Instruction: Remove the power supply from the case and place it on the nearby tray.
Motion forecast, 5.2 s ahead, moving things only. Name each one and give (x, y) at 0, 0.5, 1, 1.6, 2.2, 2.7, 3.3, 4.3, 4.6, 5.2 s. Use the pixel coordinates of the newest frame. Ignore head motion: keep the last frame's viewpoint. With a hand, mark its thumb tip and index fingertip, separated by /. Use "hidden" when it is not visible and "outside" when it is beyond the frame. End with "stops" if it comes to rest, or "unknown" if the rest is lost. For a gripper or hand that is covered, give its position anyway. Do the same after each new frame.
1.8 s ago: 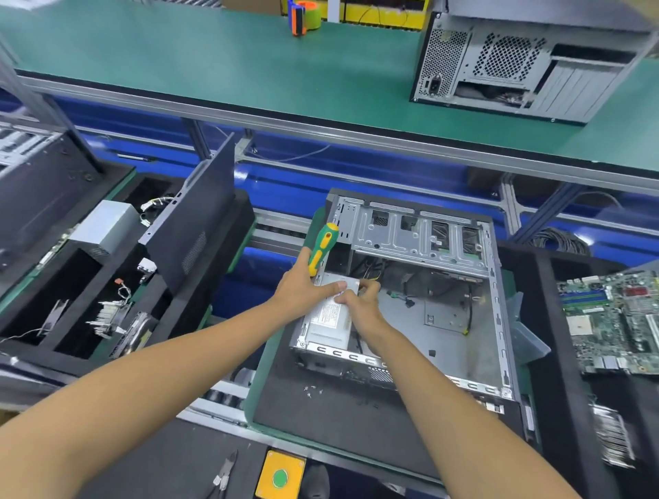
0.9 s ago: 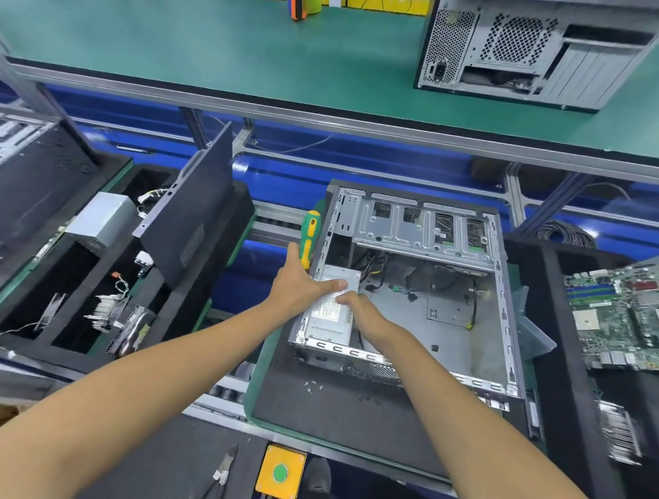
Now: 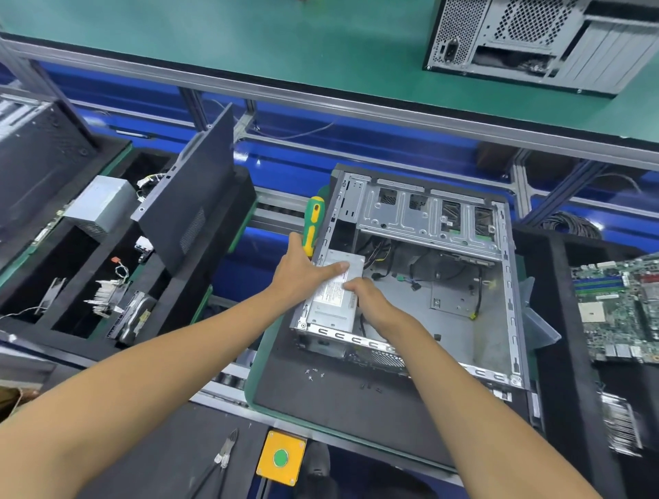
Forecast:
gray power supply unit with cables: (337, 291) (338, 292) (338, 288) (336, 290) (339, 276) (343, 277) (359, 287) (367, 278) (398, 261) (463, 217)
green and yellow screwdriver: (312, 224) (314, 226) (310, 227) (311, 231) (312, 231) (312, 231) (313, 231) (315, 231) (316, 230) (359, 208)
left hand: (351, 266)/(311, 251) (353, 268)/(313, 250) (347, 271)/(315, 252) (343, 270)/(312, 256) (340, 266)/(312, 258) (350, 271)/(315, 253) (348, 271)/(313, 255) (341, 256)/(308, 257) (329, 246)/(306, 258) (365, 241)/(338, 232)
right hand: (343, 281)/(341, 285) (350, 284)/(350, 273) (361, 273)/(355, 268) (365, 259)/(364, 268) (376, 251)/(375, 260) (359, 258)/(357, 258) (383, 266)/(382, 265) (366, 249)/(403, 234) (408, 227)/(432, 220) (501, 160)/(495, 191)

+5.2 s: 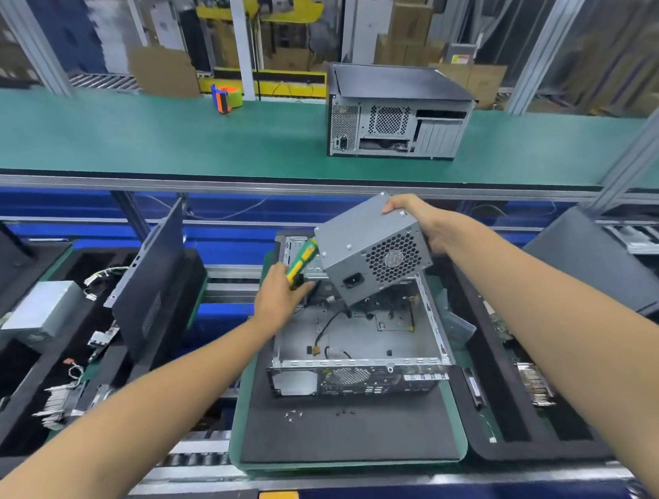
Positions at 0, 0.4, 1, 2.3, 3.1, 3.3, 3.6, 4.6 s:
gray power supply unit with cables: (372, 249) (415, 218) (469, 199) (584, 269) (588, 325) (592, 330) (594, 341) (568, 342)
green and yellow screwdriver: (302, 259) (338, 248) (369, 245) (493, 293) (499, 331) (502, 331) (515, 351) (514, 369)
left hand: (312, 283)/(289, 281) (365, 286)/(353, 265) (393, 279)/(367, 262) (507, 321)/(501, 320) (522, 342)/(523, 352) (525, 330)/(517, 355) (545, 346)/(547, 371) (536, 363)/(552, 380)
right hand: (382, 210)/(386, 229) (421, 181)/(422, 203) (467, 162)/(466, 187) (558, 249)/(559, 226) (559, 317)/(555, 290) (558, 313)/(558, 293) (544, 316)/(547, 304) (511, 320)/(522, 320)

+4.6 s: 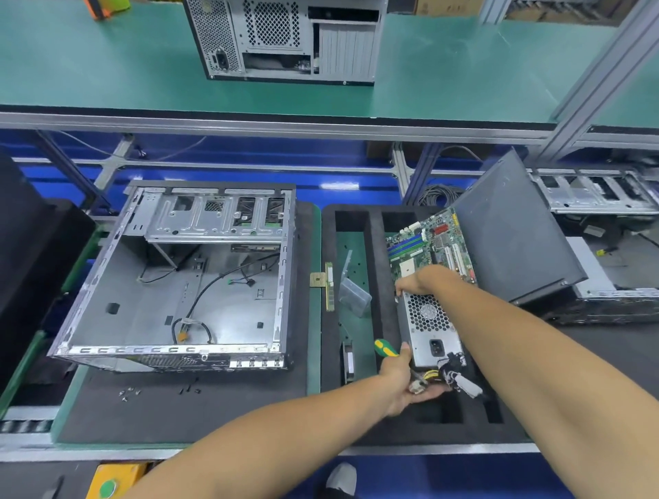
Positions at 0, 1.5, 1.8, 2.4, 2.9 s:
gray power supply unit with cables: (429, 329) (403, 351) (403, 351) (429, 346) (426, 344)
green and yellow screwdriver: (386, 350) (258, 208) (253, 228) (446, 310) (448, 308)
left hand: (410, 345)/(425, 363) (254, 228)/(255, 235) (250, 240)/(242, 249) (414, 354)/(416, 293) (426, 352)/(427, 295)
right hand: (398, 293)/(420, 291) (264, 196)/(271, 199) (364, 257)/(367, 263) (451, 379)/(466, 373) (481, 381)/(475, 381)

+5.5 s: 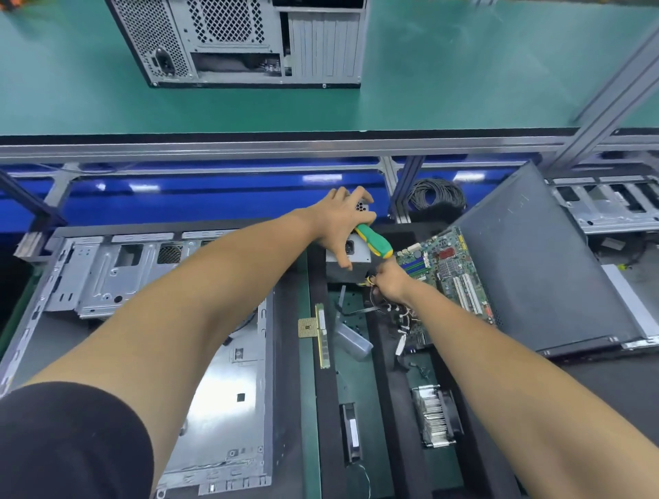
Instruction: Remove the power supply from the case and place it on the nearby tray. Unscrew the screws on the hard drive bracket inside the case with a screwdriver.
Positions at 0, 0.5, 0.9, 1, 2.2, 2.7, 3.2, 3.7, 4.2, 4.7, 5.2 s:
gray power supply unit with cables: (350, 252) (350, 259) (352, 266) (349, 269) (343, 269) (341, 264) (342, 270) (347, 283) (350, 273) (346, 273) (336, 277)
green and yellow screwdriver: (374, 241) (375, 250) (377, 257) (372, 258) (358, 235) (356, 215) (341, 210) (357, 215) (357, 221) (352, 227) (270, 254)
left hand: (349, 271)/(361, 225) (348, 277)/(363, 232) (348, 284)/(361, 239) (346, 287)/(355, 240) (340, 274)/(346, 235) (346, 255)/(347, 210) (358, 248)/(325, 231) (370, 248)/(339, 236) (365, 234)/(331, 226) (346, 235)/(320, 233) (271, 280)/(260, 274)
right hand: (377, 279)/(372, 278) (380, 294)/(374, 296) unknown

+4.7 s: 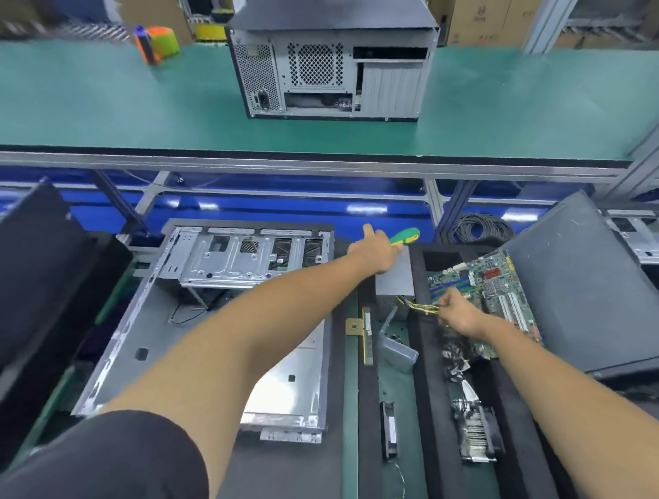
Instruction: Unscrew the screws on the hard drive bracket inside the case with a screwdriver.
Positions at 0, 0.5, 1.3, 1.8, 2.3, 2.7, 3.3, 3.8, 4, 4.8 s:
green and yellow screwdriver: (404, 238) (338, 245) (272, 202) (271, 207) (267, 212) (262, 213) (267, 219) (265, 218) (268, 218) (273, 220)
left hand: (398, 243)/(375, 242) (336, 268)/(327, 263) (268, 241)/(273, 236) (269, 239)/(272, 237) (263, 241)/(271, 241) (264, 243)/(268, 243) (272, 256)/(270, 249) (275, 259)/(265, 250) stops
right hand: (445, 312)/(445, 306) (346, 240)/(353, 246) (259, 194)/(271, 195) (258, 194)/(267, 195) (251, 196)/(267, 199) (248, 202)/(256, 203) (244, 195)/(262, 202) (250, 208)/(251, 200) (242, 189)/(255, 194) (256, 190)/(267, 200)

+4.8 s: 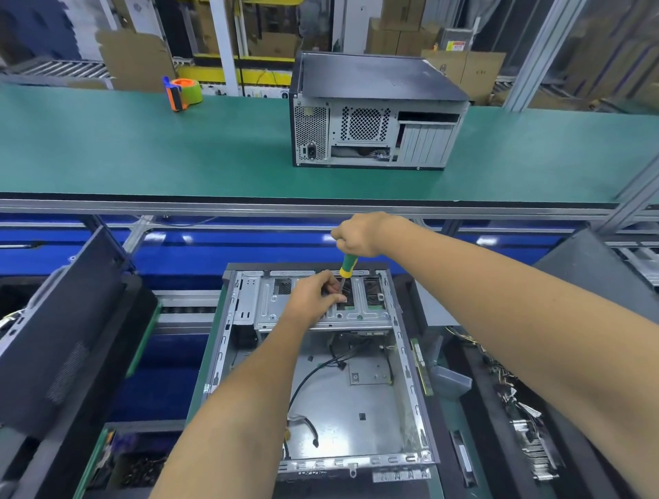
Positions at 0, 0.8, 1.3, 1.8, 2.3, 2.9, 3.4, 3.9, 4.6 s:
left hand: (344, 300)/(335, 292) (342, 292)/(336, 290) (338, 294)/(343, 289) (343, 292)/(334, 291) (344, 292)/(339, 291) (338, 294)/(339, 290) (337, 300)/(334, 288) (335, 299)/(339, 287) (341, 298)/(322, 276)
right hand: (340, 237)/(351, 246) (326, 241)/(334, 239) (339, 249)/(337, 258) (319, 243)/(333, 244) (330, 256)/(329, 250) (332, 252)/(318, 239) (339, 251)/(326, 251) (336, 254)/(335, 247) (327, 257)/(335, 251)

